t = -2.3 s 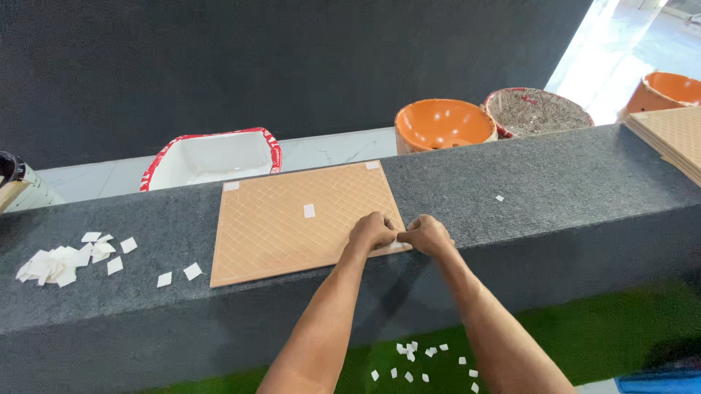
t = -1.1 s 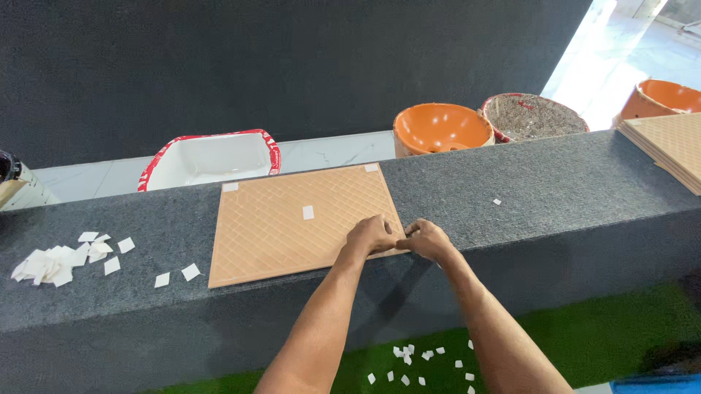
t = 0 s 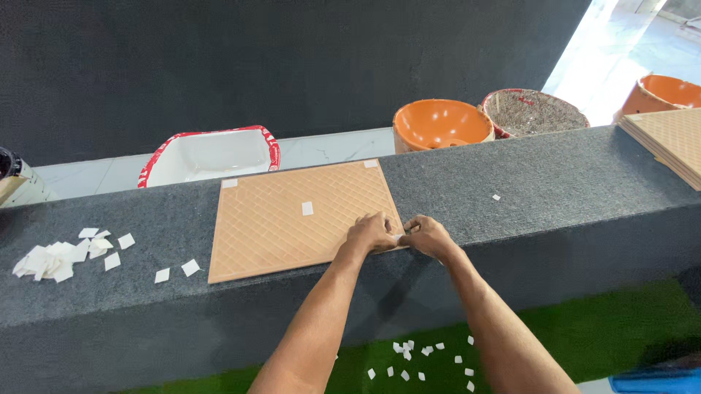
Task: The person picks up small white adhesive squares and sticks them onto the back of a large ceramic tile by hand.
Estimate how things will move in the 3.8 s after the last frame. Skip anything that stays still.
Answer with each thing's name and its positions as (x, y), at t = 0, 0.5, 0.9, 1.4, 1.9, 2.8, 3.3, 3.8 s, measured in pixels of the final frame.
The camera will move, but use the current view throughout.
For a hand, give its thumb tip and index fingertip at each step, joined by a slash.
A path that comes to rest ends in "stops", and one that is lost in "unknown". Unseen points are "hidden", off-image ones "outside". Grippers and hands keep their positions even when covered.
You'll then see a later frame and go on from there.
left hand: (400, 242)/(389, 232) (394, 239)/(388, 233) (392, 235)/(390, 235) (389, 232)/(390, 231) (398, 235)/(392, 231) (386, 232)/(390, 233) stops

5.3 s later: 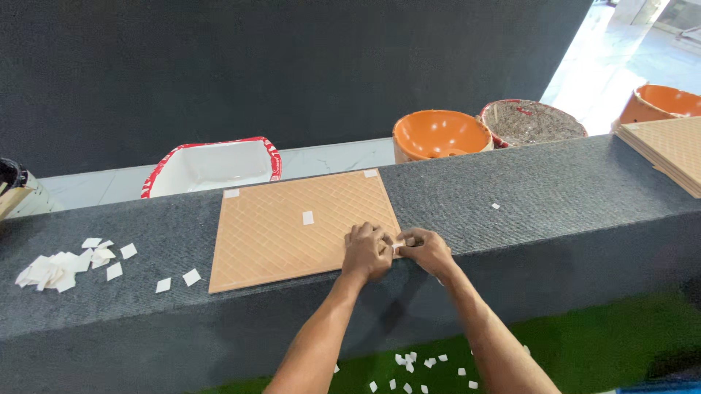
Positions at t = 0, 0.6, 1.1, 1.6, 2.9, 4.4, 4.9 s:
left hand: (389, 252)/(388, 248) (392, 252)/(392, 246) (389, 253)/(392, 241) (387, 249)/(389, 236) (397, 246)/(390, 235) (398, 255)/(395, 234) (396, 254)/(396, 234)

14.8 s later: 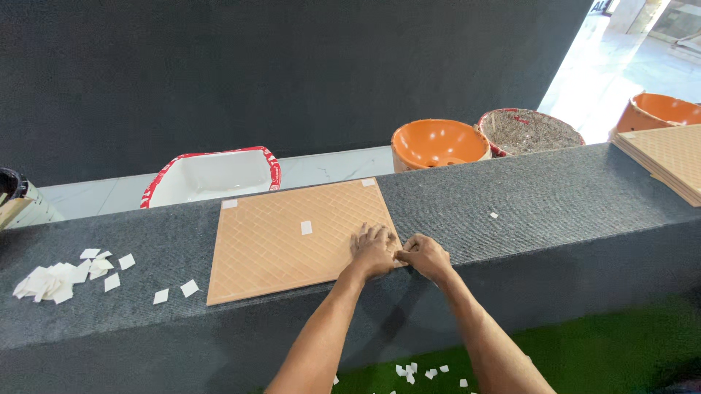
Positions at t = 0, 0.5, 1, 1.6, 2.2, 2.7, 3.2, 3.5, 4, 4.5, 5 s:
left hand: (401, 260)/(394, 239) (395, 261)/(393, 238) (394, 266)/(393, 238) (392, 259)/(393, 237) (389, 262)/(393, 237) (397, 265)/(396, 238) (394, 254)/(393, 236) (380, 241)/(382, 225) (334, 229)/(331, 207) (269, 229)/(268, 212) (150, 259)/(144, 241)
right hand: (394, 255)/(403, 251) (392, 259)/(397, 240) (390, 253)/(396, 239) (394, 254)/(395, 241) (393, 259)/(396, 241) (398, 259)/(395, 240) (389, 250)/(394, 238) (375, 238)/(383, 223) (329, 231)/(336, 217) (258, 230)/(270, 216) (142, 257)/(149, 245)

